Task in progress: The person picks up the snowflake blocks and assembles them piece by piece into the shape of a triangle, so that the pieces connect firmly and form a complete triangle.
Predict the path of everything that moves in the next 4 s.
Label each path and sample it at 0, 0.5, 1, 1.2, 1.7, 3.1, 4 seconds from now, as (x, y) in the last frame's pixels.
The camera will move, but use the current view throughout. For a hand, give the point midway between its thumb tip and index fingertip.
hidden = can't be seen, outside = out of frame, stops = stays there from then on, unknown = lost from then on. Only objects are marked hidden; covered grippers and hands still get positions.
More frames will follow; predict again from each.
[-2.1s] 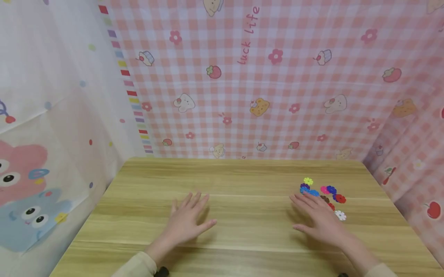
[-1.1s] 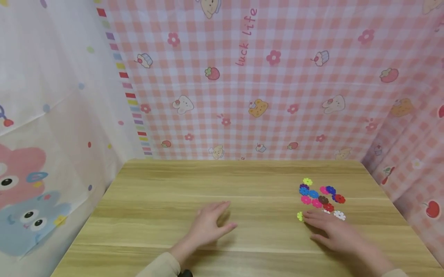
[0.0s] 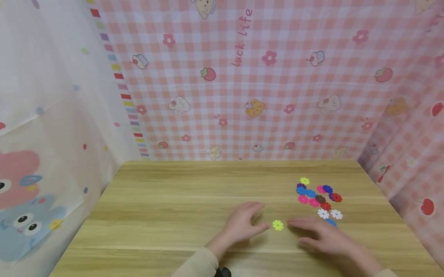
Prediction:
yellow snowflake block: (278, 225) (278, 225) (278, 225) (278, 225) (278, 225) (269, 234) (255, 224)
left hand: (264, 210) (272, 214) (275, 219) (274, 220) (275, 222) (267, 229) (253, 218)
right hand: (288, 227) (312, 221) (329, 213) (330, 212) (329, 212) (328, 211) (332, 207)

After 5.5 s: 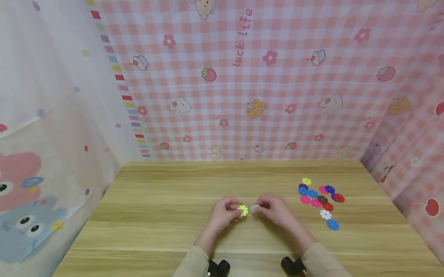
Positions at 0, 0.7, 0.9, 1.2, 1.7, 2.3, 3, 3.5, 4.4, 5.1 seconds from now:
yellow snowflake block: (243, 210) (241, 206) (240, 206) (240, 206) (238, 202) (234, 203) (229, 203) (226, 205) stops
white snowflake block: (255, 208) (249, 204) (248, 204) (248, 203) (245, 200) (242, 202) (237, 203) (235, 204) stops
left hand: (240, 205) (239, 202) (238, 202) (237, 202) (236, 198) (239, 198) (237, 201) (234, 202) stops
right hand: (252, 206) (247, 203) (247, 203) (246, 203) (244, 198) (244, 200) (259, 200) (303, 203) (326, 218) (328, 219)

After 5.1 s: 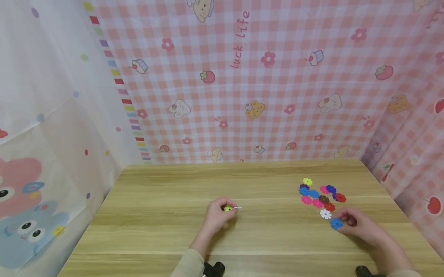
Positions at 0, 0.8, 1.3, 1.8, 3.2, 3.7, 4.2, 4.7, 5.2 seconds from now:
light blue snowflake block: (336, 224) (305, 216) (269, 212) (255, 210) (248, 209) (246, 207) (245, 207) stops
left hand: (235, 206) (236, 206) (239, 207) (243, 207) (239, 206) (243, 204) stops
right hand: (330, 219) (300, 210) (267, 208) (254, 205) (247, 204) (246, 202) (246, 203) (259, 199) (295, 197)

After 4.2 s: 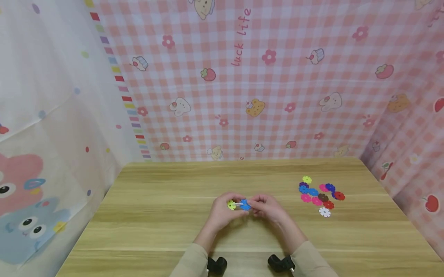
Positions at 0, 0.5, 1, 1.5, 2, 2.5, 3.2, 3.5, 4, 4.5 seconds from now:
red snowflake block: (339, 195) (339, 195) (339, 195) (339, 195) (339, 195) (339, 196) (341, 197) (341, 199) (328, 198) (277, 201)
right hand: (246, 201) (259, 197) (295, 196) (329, 196) (337, 191) (333, 192) (334, 194) (337, 196) (323, 196) (277, 198)

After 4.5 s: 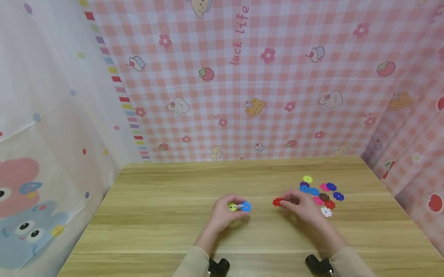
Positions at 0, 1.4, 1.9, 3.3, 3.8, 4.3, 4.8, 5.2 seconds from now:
yellow snowflake block: (232, 206) (233, 204) (229, 198) (219, 199) stops
white snowflake block: (239, 206) (240, 203) (237, 199) (228, 200) stops
light blue snowflake block: (246, 207) (247, 204) (244, 201) (234, 201) stops
red snowflake block: (277, 202) (255, 203) (252, 201) (243, 202) stops
left hand: (245, 204) (246, 200) (244, 198) (239, 198) stops
right hand: (277, 198) (255, 201) (253, 198) (305, 195) (319, 204) (320, 208) stops

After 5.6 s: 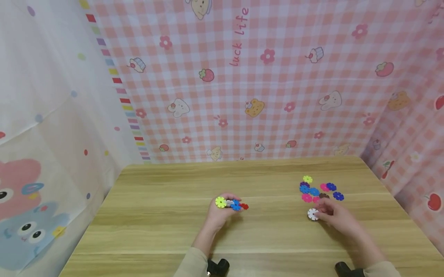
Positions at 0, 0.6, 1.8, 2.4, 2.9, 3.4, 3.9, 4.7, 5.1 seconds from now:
yellow snowflake block: (221, 202) (223, 203) (225, 204) (225, 203) (226, 192) (239, 178) stops
white snowflake block: (229, 203) (231, 204) (234, 205) (233, 204) (233, 197) (243, 184) stops
light blue snowflake block: (236, 205) (238, 206) (241, 209) (240, 206) (239, 202) (246, 191) (244, 191) stops
red snowflake block: (244, 206) (247, 208) (249, 210) (248, 208) (246, 206) (250, 197) (246, 198) (244, 200) (242, 201)
white snowflake block: (313, 214) (276, 213) (257, 214) (256, 211) (251, 212) (252, 205) (246, 206) stops
right hand: (308, 208) (273, 207) (253, 208) (252, 205) (250, 206) (252, 201) (248, 202) (286, 194) (316, 191)

